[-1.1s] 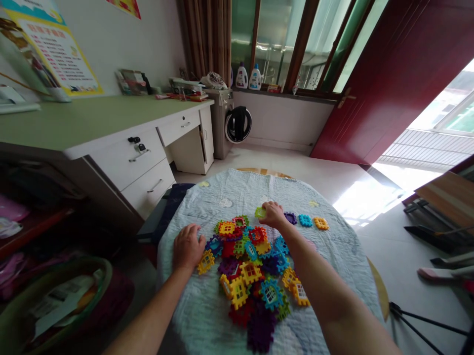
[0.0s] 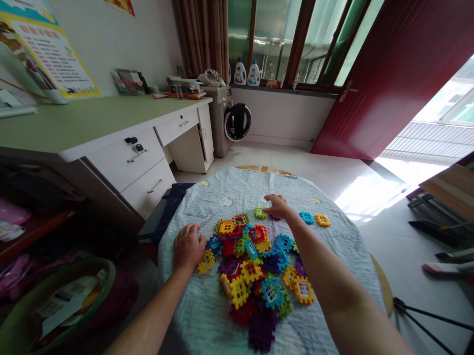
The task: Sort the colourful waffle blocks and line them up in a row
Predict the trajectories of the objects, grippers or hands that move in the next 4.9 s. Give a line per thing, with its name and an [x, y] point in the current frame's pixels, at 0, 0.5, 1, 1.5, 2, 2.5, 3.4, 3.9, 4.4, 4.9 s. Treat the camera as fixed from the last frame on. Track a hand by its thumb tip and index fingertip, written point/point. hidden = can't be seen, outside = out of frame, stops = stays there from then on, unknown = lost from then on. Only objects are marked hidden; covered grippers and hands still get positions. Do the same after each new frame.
small red waffle block: [258, 233] [258, 233] [258, 233] [258, 233] hidden hidden [247, 227] [244, 232] [262, 242] [260, 240]
right hand: [265, 211]/[264, 199] [261, 220]/[261, 210] [261, 219]/[261, 208] [261, 221]/[259, 209] [245, 225]/[237, 217] unknown

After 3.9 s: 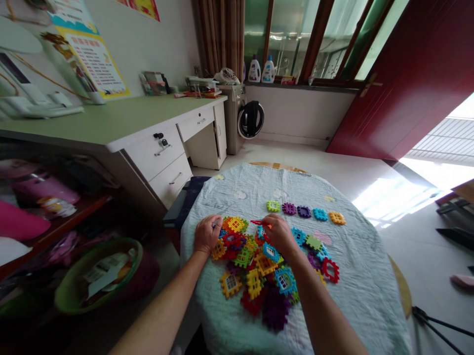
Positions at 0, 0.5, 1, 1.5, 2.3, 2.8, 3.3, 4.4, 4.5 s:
small red waffle block: [258, 223] [275, 234] [273, 232] [280, 222] [269, 228] [272, 229] [267, 228] [271, 227] [271, 226]
right hand: [264, 226]/[258, 228] [289, 239]/[276, 235] [272, 234]/[278, 224] [278, 224]/[279, 226] [275, 225]/[273, 226] [278, 241]/[278, 223] [265, 233]/[271, 225] [270, 232]/[276, 227] [271, 231]/[275, 225]

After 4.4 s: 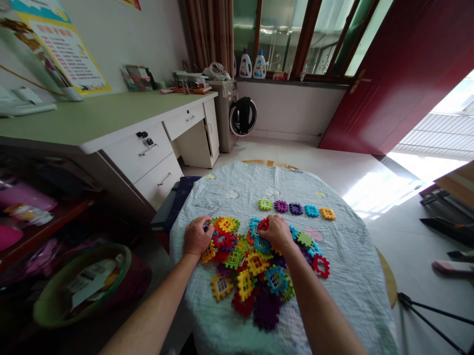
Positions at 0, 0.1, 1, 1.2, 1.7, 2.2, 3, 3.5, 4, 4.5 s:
small red waffle block: [263, 226] [263, 225] [248, 204] stops
right hand: [261, 231]/[267, 226] [262, 230]/[267, 223] [248, 209]/[249, 203] [248, 209]/[249, 203] [253, 203]/[257, 189] [325, 240]/[326, 234] [329, 246]/[331, 244] [328, 246]/[331, 243] [328, 247]/[331, 243] [332, 248]/[331, 243]

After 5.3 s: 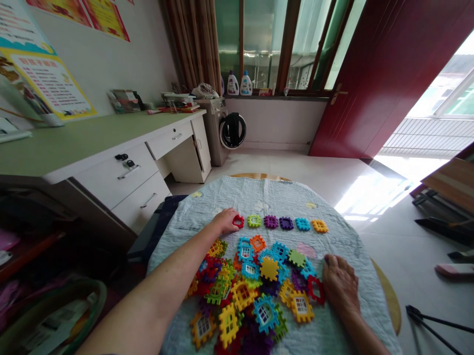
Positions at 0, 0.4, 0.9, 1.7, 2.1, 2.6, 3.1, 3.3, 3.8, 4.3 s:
small yellow waffle block: [215, 248] [215, 248] [215, 248] [215, 248] [216, 240] [216, 238] [217, 238] [219, 238] [221, 233] [221, 233]
left hand: [237, 229]/[239, 220] [238, 229]/[238, 219] [239, 226]/[238, 219] [219, 238]/[220, 230] [212, 243]/[213, 240] [214, 247]/[213, 234] [216, 247]/[217, 235] [217, 246]/[215, 236] [208, 233]/[209, 225] [190, 293]/[195, 270]
right hand: [327, 264]/[324, 259] [327, 264]/[325, 259] [327, 264]/[325, 259] [326, 264]/[326, 259] [326, 264]/[326, 259] [326, 264]/[326, 259] [324, 259]/[321, 254] [322, 259]/[319, 255] [319, 259]/[317, 256] [314, 260]/[314, 257]

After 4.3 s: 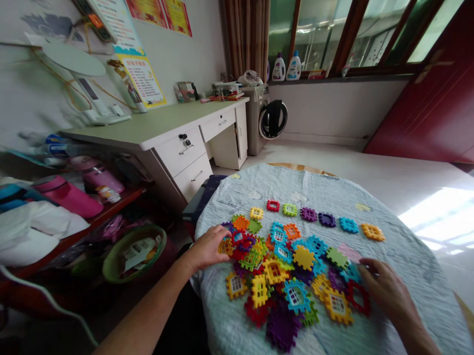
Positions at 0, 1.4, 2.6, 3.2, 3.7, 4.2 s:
small yellow waffle block: [256, 213] [256, 213] hidden [260, 200] stops
small yellow waffle block: [225, 247] [245, 221] hidden hidden hidden hidden
left hand: [227, 254]/[232, 238] [247, 230]/[247, 217] unknown

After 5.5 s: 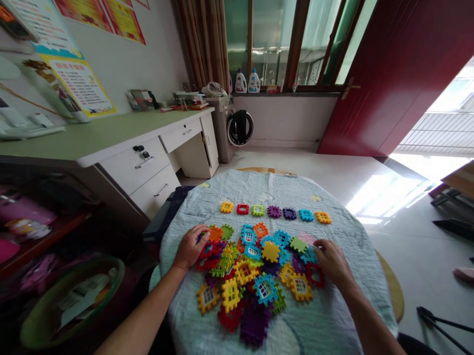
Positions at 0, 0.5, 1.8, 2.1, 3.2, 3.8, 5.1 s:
small yellow waffle block: [227, 207] [227, 207] [227, 207] [227, 207] [243, 210] [284, 255] [320, 242]
solid yellow waffle block: [270, 251] [270, 251] [280, 247] [281, 250] [282, 250] hidden [282, 251]
left hand: [208, 234]/[209, 232] [207, 233]/[207, 229] [207, 233]/[207, 233] [207, 232]/[207, 232] [240, 220]/[247, 204] [277, 265]/[298, 230] [208, 224]/[207, 222]
right hand: [317, 249]/[313, 246] [276, 261]/[277, 242] [284, 254]/[284, 258] [294, 269]/[276, 247] [291, 252]/[288, 241] [282, 264]/[281, 246] [316, 247]/[321, 240]

